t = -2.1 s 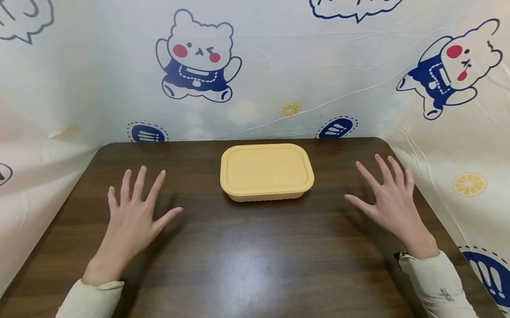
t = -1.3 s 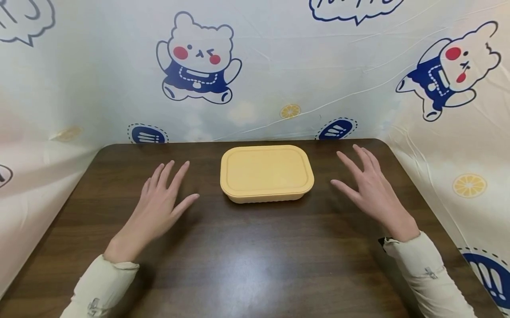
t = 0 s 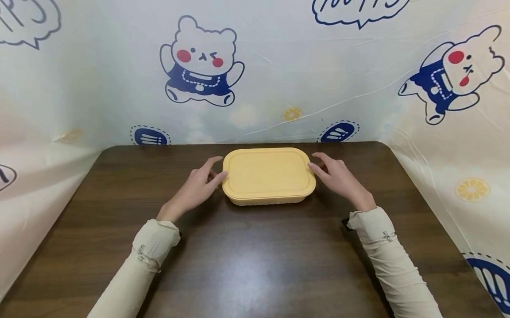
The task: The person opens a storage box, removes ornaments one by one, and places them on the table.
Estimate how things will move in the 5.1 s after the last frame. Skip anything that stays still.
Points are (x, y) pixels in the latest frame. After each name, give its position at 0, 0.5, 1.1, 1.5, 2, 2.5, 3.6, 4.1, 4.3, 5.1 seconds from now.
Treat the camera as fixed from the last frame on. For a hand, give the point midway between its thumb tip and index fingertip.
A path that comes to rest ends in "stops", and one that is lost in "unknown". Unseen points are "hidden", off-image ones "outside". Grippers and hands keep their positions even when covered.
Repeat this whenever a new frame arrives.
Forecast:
yellow box lid: (269, 173) (269, 173) (268, 172) (267, 171) (267, 169) (267, 167) (271, 179) (271, 200) (271, 210) (272, 239)
left hand: (217, 166) (220, 170) (220, 168) (218, 168) (218, 167) (218, 165) (217, 178) (216, 199) (217, 209) (218, 237)
right hand: (303, 160) (299, 166) (297, 166) (297, 167) (297, 163) (299, 160) (308, 171) (308, 195) (310, 204) (313, 234)

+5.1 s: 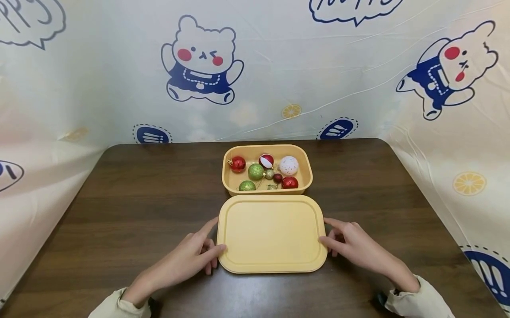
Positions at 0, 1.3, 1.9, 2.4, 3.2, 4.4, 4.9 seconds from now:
shiny red ball ornament: (290, 184) (290, 184) (290, 184) (290, 184) (284, 175) (287, 166) (292, 163)
left hand: (220, 231) (217, 213) (210, 174) (215, 161) (221, 165) stops
right hand: (312, 228) (304, 209) (303, 174) (290, 159) (276, 173) (281, 165) (286, 160)

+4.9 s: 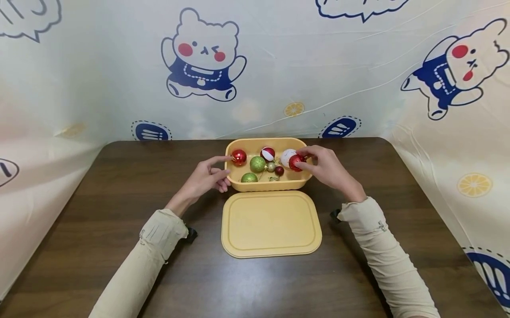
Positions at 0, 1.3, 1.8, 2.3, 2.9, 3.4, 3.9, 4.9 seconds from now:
shiny red ball ornament: (296, 163) (318, 157) (327, 155) (332, 157) (337, 162) (340, 163) stops
right hand: (289, 160) (312, 154) (320, 151) (325, 154) (330, 156) (335, 158) (339, 155) (325, 149)

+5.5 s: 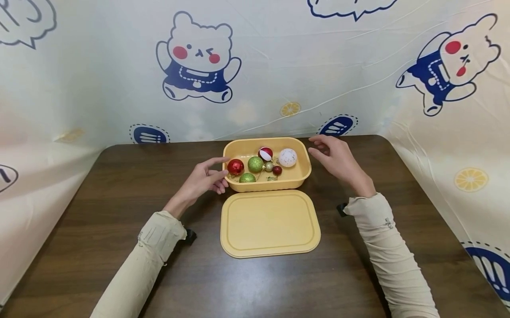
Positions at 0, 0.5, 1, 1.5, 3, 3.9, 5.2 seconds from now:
right hand: (302, 146) (291, 144) (281, 147) (276, 155) (278, 159) (282, 157) (290, 153)

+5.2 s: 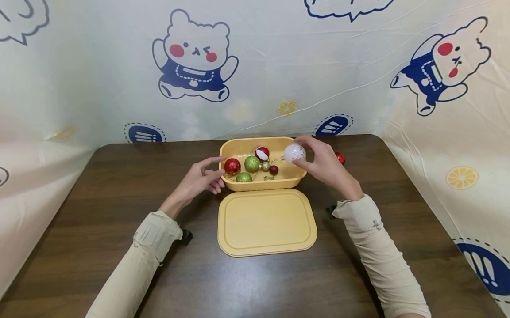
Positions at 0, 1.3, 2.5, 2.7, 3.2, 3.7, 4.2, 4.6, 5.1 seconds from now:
white speckled ball ornament: (294, 155) (346, 151) (353, 164) (353, 164) (350, 163) (348, 178) stops
right hand: (286, 152) (336, 148) (346, 158) (346, 158) (346, 157) (345, 153) (337, 152) (327, 152) (310, 155)

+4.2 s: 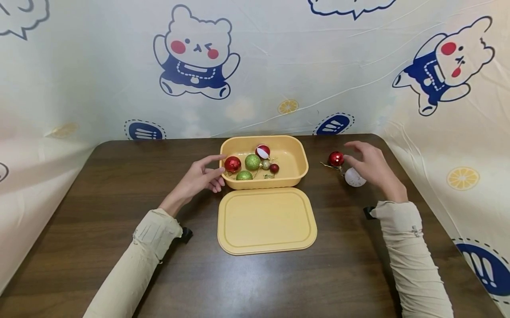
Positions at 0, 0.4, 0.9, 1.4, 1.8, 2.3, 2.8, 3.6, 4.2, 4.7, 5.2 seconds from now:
right hand: (338, 151) (328, 151) (311, 154) (284, 155) (265, 156) (249, 167) (240, 169) (237, 173) stops

